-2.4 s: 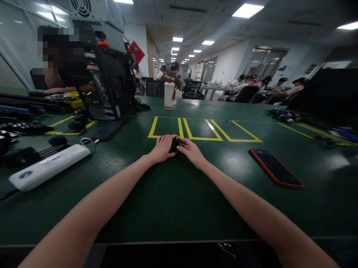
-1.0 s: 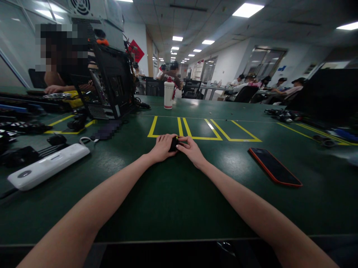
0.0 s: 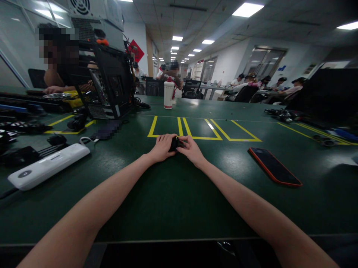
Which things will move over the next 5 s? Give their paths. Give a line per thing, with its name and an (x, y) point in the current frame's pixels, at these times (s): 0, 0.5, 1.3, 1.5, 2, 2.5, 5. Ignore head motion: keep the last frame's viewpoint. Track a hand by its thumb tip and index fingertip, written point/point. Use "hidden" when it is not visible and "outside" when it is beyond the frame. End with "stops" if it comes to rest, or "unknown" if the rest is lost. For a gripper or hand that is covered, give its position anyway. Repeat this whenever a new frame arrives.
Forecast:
right hand: (178, 148)/(179, 140) (178, 148)/(178, 137) (179, 149)/(179, 140) (182, 149)/(182, 140) (180, 150)/(181, 140) (183, 149)/(183, 142) (210, 195)/(205, 189)

